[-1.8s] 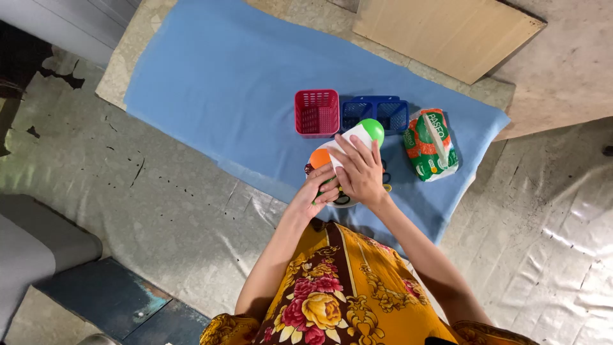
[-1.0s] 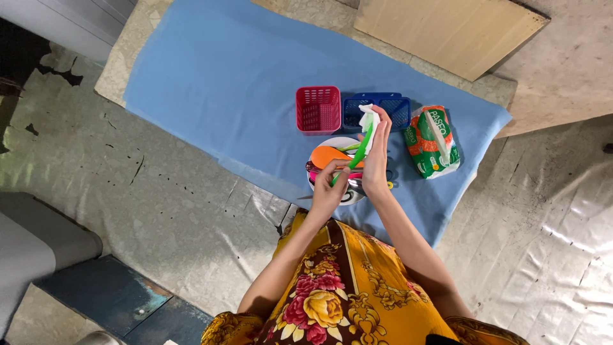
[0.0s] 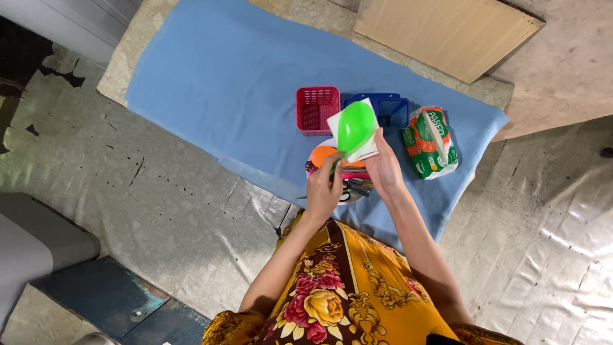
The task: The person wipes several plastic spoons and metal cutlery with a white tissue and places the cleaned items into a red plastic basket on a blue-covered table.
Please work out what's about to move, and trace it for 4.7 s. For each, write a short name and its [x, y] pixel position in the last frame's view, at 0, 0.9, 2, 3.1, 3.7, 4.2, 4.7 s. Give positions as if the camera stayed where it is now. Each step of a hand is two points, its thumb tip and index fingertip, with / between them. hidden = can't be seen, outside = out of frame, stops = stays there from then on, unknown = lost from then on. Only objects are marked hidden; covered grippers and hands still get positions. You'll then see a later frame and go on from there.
green plastic rice spoon: [350, 138] [352, 116] [374, 123] [377, 119] [383, 120] [381, 122] [378, 122]
white tissue: [358, 137] [346, 143] [355, 147] [350, 159] [355, 153] stops
left hand: [337, 161]/[343, 154] [338, 169]/[336, 164] [337, 169]/[344, 185] stops
right hand: [384, 131]/[363, 123] [349, 134]/[345, 142] [359, 142]/[360, 143] [346, 157]/[347, 156] [358, 147]/[358, 148] [358, 143]/[357, 148] [355, 140]/[356, 152]

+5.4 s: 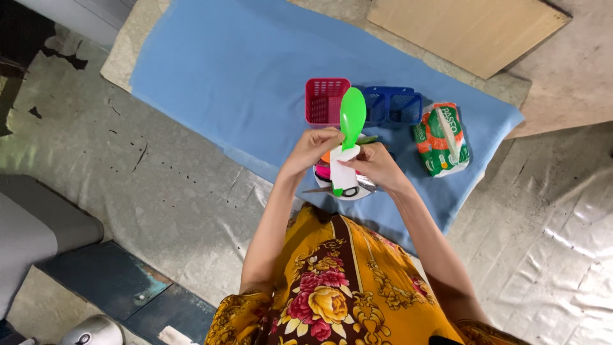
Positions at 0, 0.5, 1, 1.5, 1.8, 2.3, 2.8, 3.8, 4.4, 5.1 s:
green plastic rice spoon: [350, 132] [339, 128] [348, 133] [336, 127] [340, 122] [315, 120] [349, 137] [347, 154] [336, 173] [347, 171]
white tissue: [343, 168] [338, 192] [342, 169] [340, 191] [344, 190] [345, 179] [357, 149] [368, 130] [346, 170] [359, 153]
left hand: [341, 139]/[346, 146] [333, 135]/[339, 141] [340, 141]/[346, 142] [331, 132]/[336, 140] [339, 149]/[344, 154] [320, 146]/[325, 143] [345, 166]/[346, 167] [323, 169]/[322, 169] [337, 177]/[331, 176] [328, 182]/[325, 182]
right hand: [341, 164]/[350, 167] [338, 191]/[349, 193] [340, 165]/[350, 173] [338, 187]/[347, 192] [340, 185]/[346, 187] [351, 178]/[351, 183] [357, 152]/[348, 149] [381, 136]/[380, 136] [356, 162]/[356, 164] [375, 154]/[369, 151]

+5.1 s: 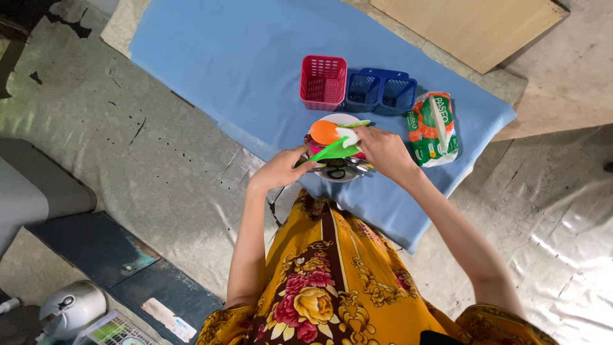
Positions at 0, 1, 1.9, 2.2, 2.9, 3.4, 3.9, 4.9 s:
green plastic rice spoon: [330, 151] [333, 91] [322, 70] [322, 69] [322, 72] [316, 63] stops
white tissue: [348, 136] [360, 79] [333, 70] [335, 69] [338, 74] [353, 82] [350, 138] [373, 158]
left hand: [313, 163]/[312, 164] [323, 108]/[324, 101] [314, 79]/[312, 75] [313, 77]/[311, 77] [312, 79]/[310, 79] [303, 75]/[298, 69] [332, 141]/[326, 131] [338, 158]/[336, 157]
right hand: [363, 138]/[358, 135] [366, 79]/[361, 84] [341, 75]/[338, 66] [342, 73]/[339, 63] [344, 76]/[340, 66] [361, 86]/[356, 79] [372, 136]/[361, 135] [374, 159]/[378, 156]

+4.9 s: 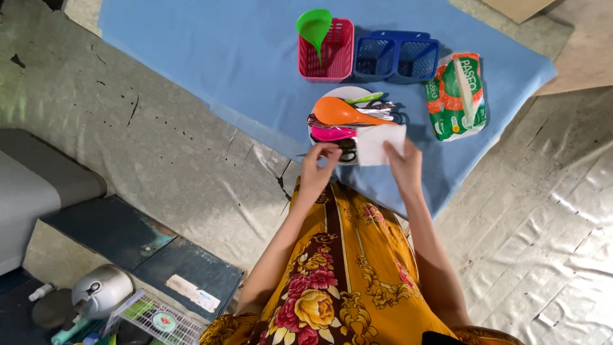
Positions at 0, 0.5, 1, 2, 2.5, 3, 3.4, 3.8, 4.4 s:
orange plastic rice spoon: [347, 114] [347, 114] [339, 119] [340, 137] [347, 148] [345, 154] [342, 147] [360, 137] [345, 162]
white tissue: [379, 145] [369, 108] [353, 105] [369, 118] [380, 132] [388, 123] [372, 141] [357, 144] [374, 114]
left hand: [341, 149]/[339, 147] [322, 113]/[314, 111] [316, 118]/[316, 117] [355, 150]/[353, 129] [347, 153]/[357, 144] [342, 157]/[351, 161] [338, 153]/[348, 156] [349, 161]/[351, 144] [333, 165]/[331, 157]
right hand: [381, 146]/[386, 142] [365, 120]/[362, 110] [345, 120]/[350, 116] [348, 125]/[353, 127] [375, 128]/[396, 107] [392, 125]/[397, 126] [381, 139]/[377, 122] [352, 144]/[350, 145] [389, 126]/[381, 118]

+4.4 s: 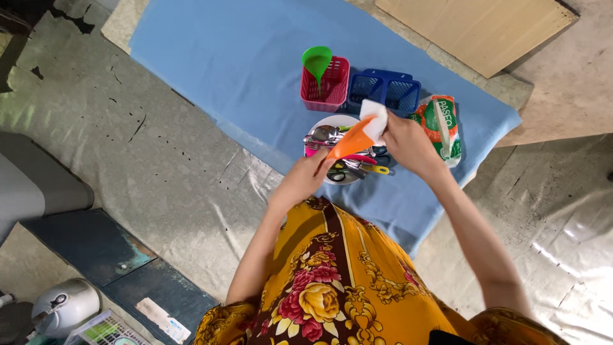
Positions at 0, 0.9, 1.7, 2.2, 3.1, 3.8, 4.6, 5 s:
orange plastic rice spoon: [350, 144] [350, 141] [343, 156] [347, 149] [358, 147] [358, 144] [346, 142] [351, 135]
white tissue: [374, 120] [377, 129] [357, 146] [368, 129] [387, 124] [379, 120] [367, 115] [364, 139]
left hand: [335, 162]/[334, 157] [341, 162]/[346, 155] [326, 166]/[327, 160] [330, 167]/[330, 160] [340, 165]/[341, 158] [340, 164]/[342, 160] [340, 156]/[349, 158] [326, 156]/[343, 167]
right hand: [387, 131]/[380, 124] [372, 131]/[366, 141] [374, 148]/[369, 148] [381, 137]/[375, 137] [396, 140]/[394, 121] [387, 135]/[379, 126] [355, 137]/[371, 100] [354, 157]/[361, 125]

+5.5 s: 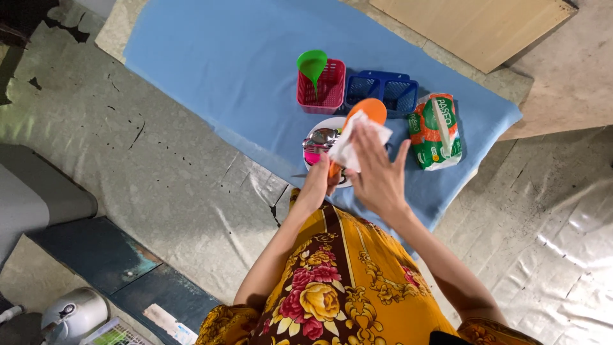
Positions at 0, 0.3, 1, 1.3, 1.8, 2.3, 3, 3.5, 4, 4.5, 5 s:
orange plastic rice spoon: [352, 134] [354, 131] [357, 128] [347, 148] [349, 150] [355, 149] [352, 150] [353, 149] [345, 148] [365, 129] [353, 122]
white tissue: [355, 141] [351, 126] [350, 143] [375, 124] [382, 125] [391, 130] [383, 128] [390, 128] [376, 137] [354, 141] [374, 123]
left hand: [322, 151]/[341, 174] [321, 152]/[348, 169] [318, 149]/[342, 170] [326, 155]/[350, 171] [324, 152]/[345, 180] [331, 154]/[350, 176] [332, 152]/[343, 182] [326, 155]/[347, 176] [325, 154]/[341, 176] [331, 150]/[333, 184] [329, 144]/[337, 162]
right hand: [344, 171]/[354, 133] [339, 155]/[350, 126] [340, 178]/[339, 141] [349, 156]/[361, 120] [354, 157]/[367, 121] [367, 159]/[376, 124] [357, 163]/[367, 125] [363, 158]/[373, 123] [355, 171]/[361, 138] [338, 180]/[341, 143] [345, 159]/[356, 126]

